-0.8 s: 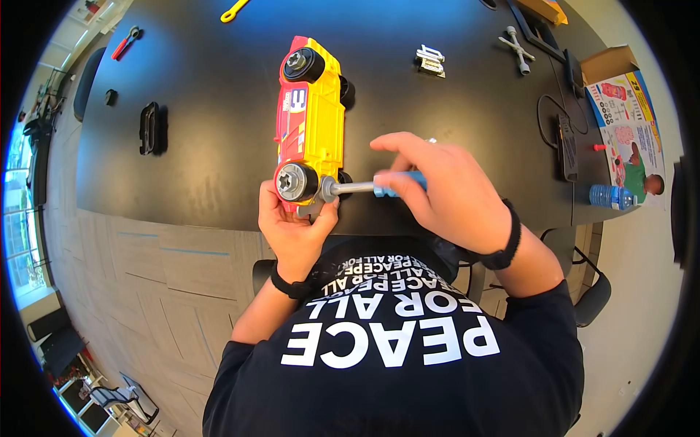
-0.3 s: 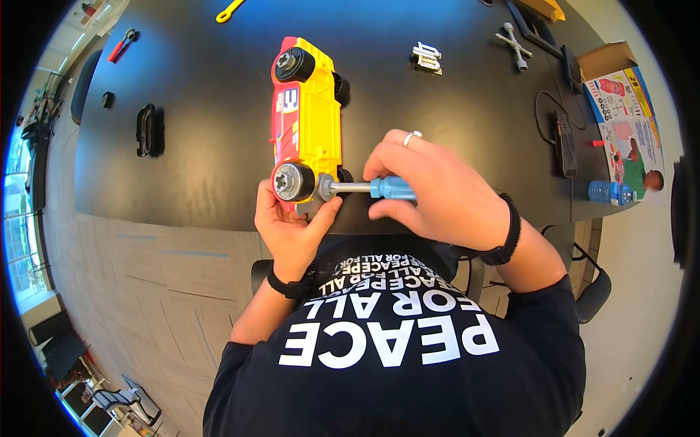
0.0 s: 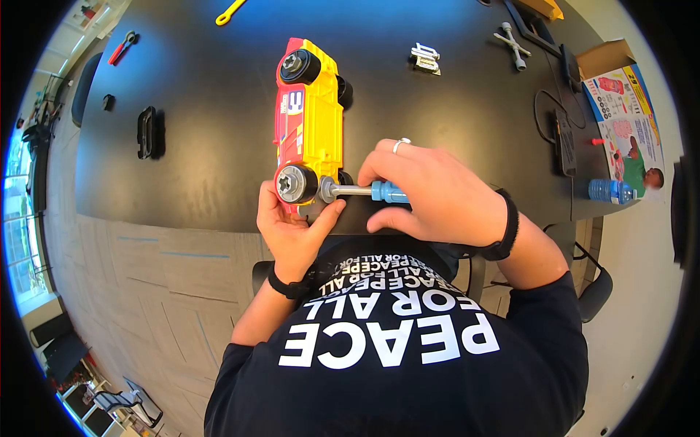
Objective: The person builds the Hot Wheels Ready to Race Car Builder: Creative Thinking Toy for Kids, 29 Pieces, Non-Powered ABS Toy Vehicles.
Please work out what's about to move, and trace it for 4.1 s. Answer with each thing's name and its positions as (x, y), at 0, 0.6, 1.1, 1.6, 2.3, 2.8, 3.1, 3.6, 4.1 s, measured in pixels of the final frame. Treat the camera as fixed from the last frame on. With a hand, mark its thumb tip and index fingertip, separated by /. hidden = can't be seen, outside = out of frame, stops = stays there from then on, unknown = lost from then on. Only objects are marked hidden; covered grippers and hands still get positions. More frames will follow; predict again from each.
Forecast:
red and yellow toy race car: (308, 123) (317, 119) (375, 160) (387, 159) (386, 154) (386, 154) (380, 153) (381, 153) (364, 119)
blue-handled toy screwdriver: (378, 191) (416, 176) (438, 73) (463, 91) (488, 75) (457, 161) (476, 150) (482, 151) (471, 128)
silver toy engine piece: (425, 59) (425, 59) (425, 59) (452, 60) (464, 72) (379, 163) (342, 158) hidden hidden
left hand: (339, 201)/(298, 179) (313, 203)/(280, 176) (290, 201)/(297, 196) (294, 180)/(304, 178) (289, 197)/(276, 166) (351, 180)/(359, 141) (322, 176)/(331, 141) (349, 237)/(340, 138) (302, 149)/(320, 98)
right hand: (370, 205)/(376, 182) (415, 185)/(418, 170) (431, 77)/(420, 45) (453, 102)/(462, 88) (458, 81)/(469, 62) (407, 171)/(415, 141) (437, 148)/(442, 136) (448, 154)/(460, 124) (465, 135)/(472, 103)

